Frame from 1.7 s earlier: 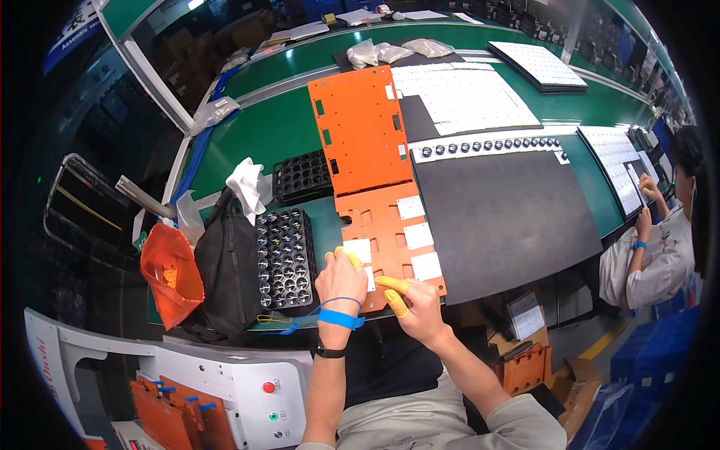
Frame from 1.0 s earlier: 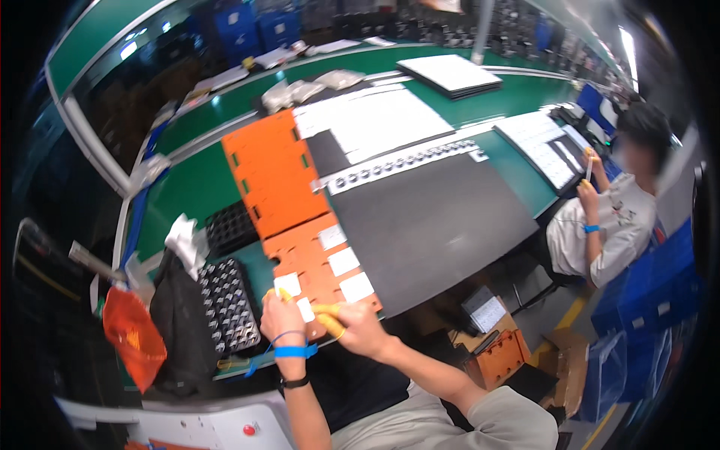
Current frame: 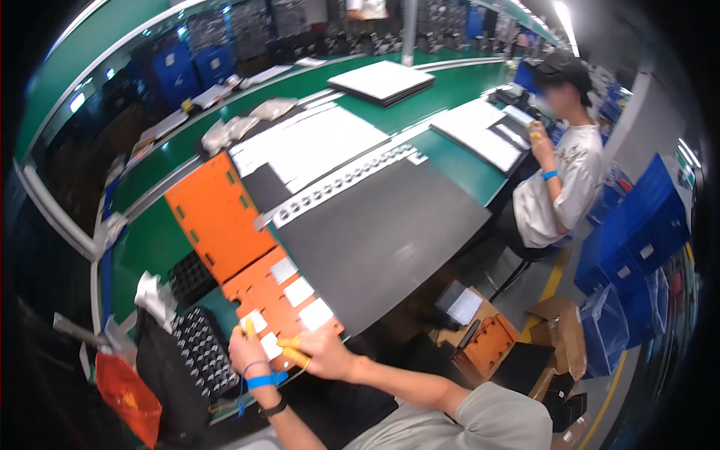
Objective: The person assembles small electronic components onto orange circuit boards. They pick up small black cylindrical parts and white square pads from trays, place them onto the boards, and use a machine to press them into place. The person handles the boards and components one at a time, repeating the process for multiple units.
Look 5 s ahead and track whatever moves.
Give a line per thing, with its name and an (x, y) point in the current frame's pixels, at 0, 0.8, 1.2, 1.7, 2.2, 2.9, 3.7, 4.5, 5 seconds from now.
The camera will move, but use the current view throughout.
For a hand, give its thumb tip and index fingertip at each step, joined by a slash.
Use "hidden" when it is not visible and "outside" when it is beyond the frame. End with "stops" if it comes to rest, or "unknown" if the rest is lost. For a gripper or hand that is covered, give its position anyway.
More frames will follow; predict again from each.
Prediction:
white square plate: hidden hidden hidden hidden hidden (258, 406) (273, 404) (276, 397) (287, 384)
black cylindrical lens: hidden hidden hidden hidden (188, 307) (263, 391) (279, 386) (283, 389) (287, 378)
left hand: (247, 323)/(245, 332) (266, 338)/(245, 338) (252, 413)/(289, 415) (237, 417)/(266, 432) (252, 407)/(280, 429) (226, 409)/(237, 374) (264, 398)/(253, 361) (250, 394)/(251, 361) (293, 404)/(250, 358)
right hand: (289, 354)/(283, 344) (293, 350)/(288, 341) (281, 356)/(273, 347) (190, 329)/(186, 314) (186, 314)/(185, 300) (273, 399)/(254, 383) (289, 390)/(270, 378) (302, 405)/(280, 386) (303, 382)/(290, 368)

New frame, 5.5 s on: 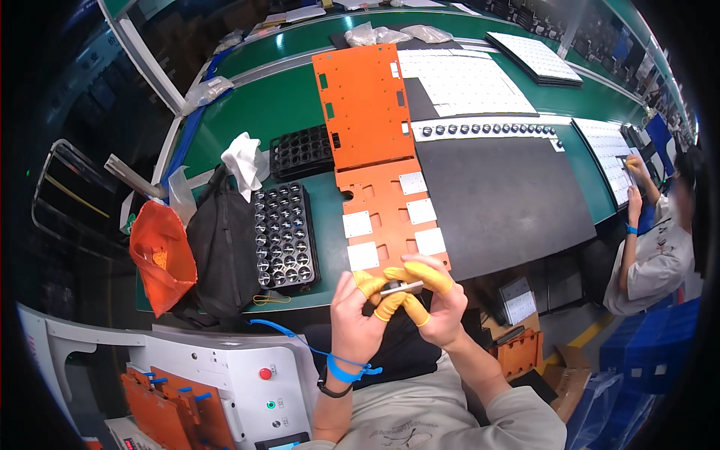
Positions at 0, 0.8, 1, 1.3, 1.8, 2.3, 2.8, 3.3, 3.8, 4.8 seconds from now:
orange hinged fixture: (376, 165) (376, 165) (376, 165) (376, 165) (376, 165) (379, 162) (388, 207) (391, 219) (389, 217) (205, 405)
white square plate: (402, 288) (346, 193) (347, 194) (347, 194) (351, 191) (351, 196) (351, 196) hidden hidden hidden
left hand: (407, 292)/(386, 277) (338, 194)/(328, 199) (340, 197)/(329, 204) (340, 200)/(331, 209) (341, 198)/(340, 206) (346, 244)/(340, 245) (377, 293)/(348, 269) (377, 293)/(354, 272) (384, 285)/(360, 274) outside
right hand: (399, 295)/(407, 264) (375, 283)/(386, 240) (373, 285)/(384, 242) (372, 283)/(383, 242) (377, 255)/(381, 215) (385, 118)/(413, 93) (422, 157)/(431, 112) (433, 276)/(426, 244) (437, 225)/(438, 205) (388, 423)/(355, 308)

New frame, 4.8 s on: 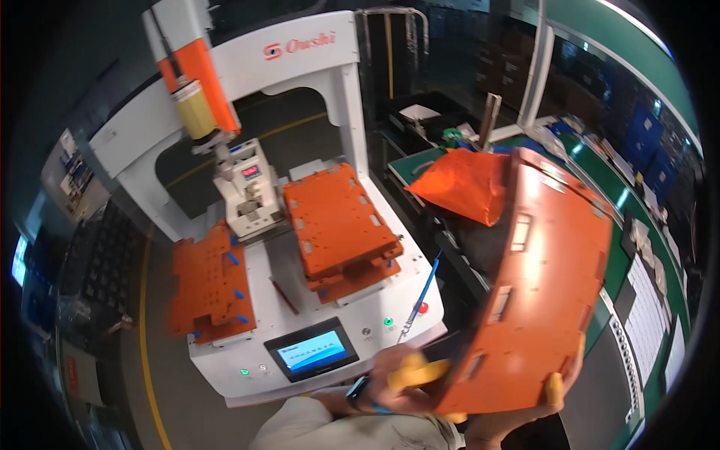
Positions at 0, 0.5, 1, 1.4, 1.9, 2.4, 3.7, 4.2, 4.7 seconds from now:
orange hinged fixture: (538, 287) (202, 303) (197, 278) (196, 275) (202, 265) stops
orange hinged fixture: (338, 219) (338, 219) (338, 219) (338, 219) (338, 219) (338, 221) (354, 247) (573, 323) (569, 351)
left hand: (460, 388)/(443, 340) (192, 387)/(177, 375) (211, 314)/(177, 332) (207, 306)/(179, 323) (268, 355)/(243, 365) (266, 366)/(246, 370) (342, 294)/(339, 259) (498, 384)/(515, 354) (533, 366)/(542, 348)
right hand: (572, 385)/(581, 338) (235, 325)/(241, 288) (211, 285)/(219, 271) (218, 284)/(226, 261) (301, 264)/(290, 245) (347, 279)/(331, 244) (380, 303)/(362, 262) (538, 378)/(565, 363) (533, 387)/(557, 365)

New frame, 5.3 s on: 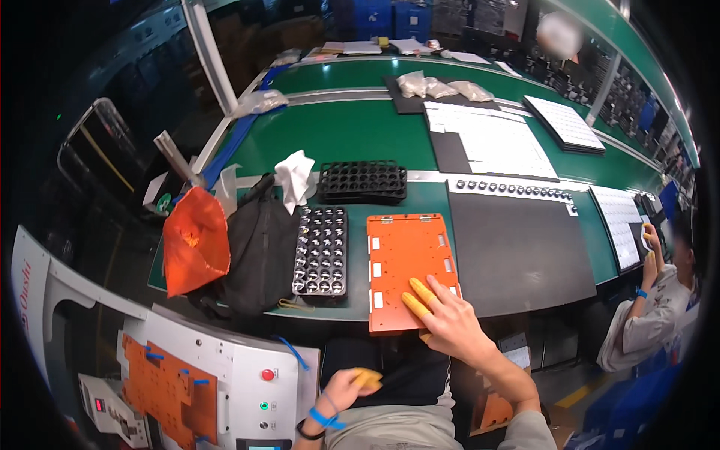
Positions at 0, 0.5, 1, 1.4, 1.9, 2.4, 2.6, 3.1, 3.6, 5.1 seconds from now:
orange hinged fixture: (412, 271) (405, 272) (405, 276) (410, 277) (410, 277) (407, 274) (408, 274) (409, 266) (407, 262) (408, 214)
left hand: (365, 376)/(370, 376) (183, 397)/(172, 382) (271, 277)/(287, 262) (326, 282)/(341, 266) (360, 319)/(359, 305) (389, 337)/(363, 311) (396, 338)/(367, 315) (398, 330)/(369, 307) (394, 327)/(367, 303) (397, 326)/(369, 299)
right hand: (429, 323)/(409, 296) (427, 322)/(407, 297) (415, 333)/(400, 300) (353, 366)/(344, 332) (399, 356)/(398, 328) (425, 325)/(416, 292) (428, 323)/(418, 291) (435, 317)/(419, 280) (413, 320)/(415, 280) (437, 180)/(438, 178)

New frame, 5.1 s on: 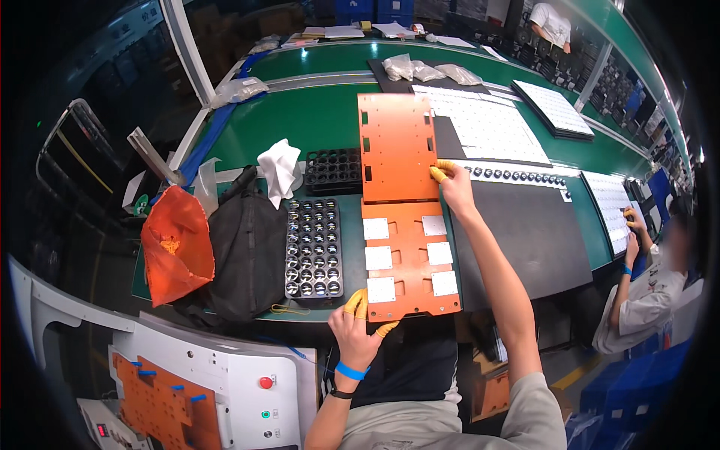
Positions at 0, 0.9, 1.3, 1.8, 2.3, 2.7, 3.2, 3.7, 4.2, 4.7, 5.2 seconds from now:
white square plate with black lens: (433, 226) (433, 226) (432, 225) (439, 220) (561, 196) (540, 237) stops
white square plate with black lens: (439, 253) (439, 253) (439, 253) (448, 246) (515, 245) (553, 244) (555, 228) (554, 212) (559, 197) stops
left hand: (398, 323)/(366, 296) (399, 325)/(367, 298) (398, 322)/(366, 297) (397, 323)/(363, 297) (393, 324)/(357, 298) (387, 325)/(349, 299) (383, 328)/(342, 302) (379, 334)/(337, 308) (375, 326)/(343, 308) (367, 333)/(328, 315) (370, 329)/(336, 313)
right hand: (431, 168)/(432, 165) (434, 201)/(447, 203) (434, 214)/(447, 224) (448, 209)/(455, 222) (561, 194)/(566, 197) (539, 249)/(550, 252) (554, 235)/(559, 227) (553, 215)/(560, 207) (558, 198)/(567, 197) (558, 199)/(572, 201) (559, 197)/(574, 197)

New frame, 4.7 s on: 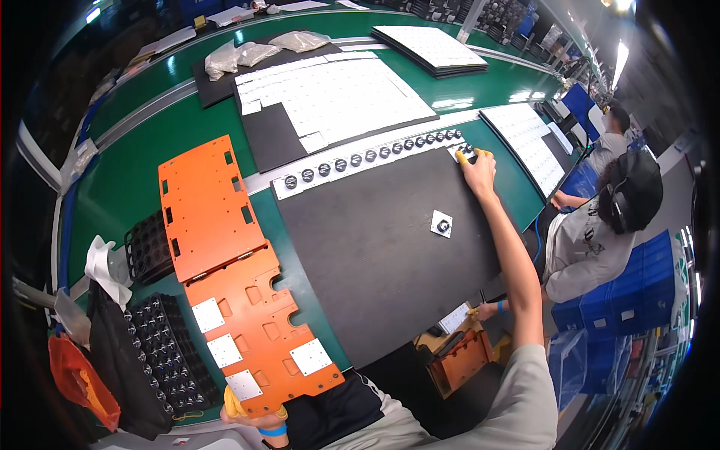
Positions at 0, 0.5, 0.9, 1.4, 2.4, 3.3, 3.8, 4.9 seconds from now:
white square plate with black lens: (442, 224) (442, 224) (447, 226) (447, 190) (452, 157) stops
left hand: (277, 392)/(232, 389) (277, 389)/(235, 387) (274, 387)/(236, 387) (279, 389)/(238, 385) (278, 386)/(240, 383) (267, 389)/(246, 383) (263, 393)/(247, 388) (274, 395)/(250, 386)
right hand: (457, 154)/(477, 150) (458, 151)/(478, 145) (443, 216)/(460, 211) (456, 196)/(462, 179) (453, 158)/(463, 153) (462, 138)/(444, 125) (458, 142)/(444, 131) (459, 163)/(439, 129)

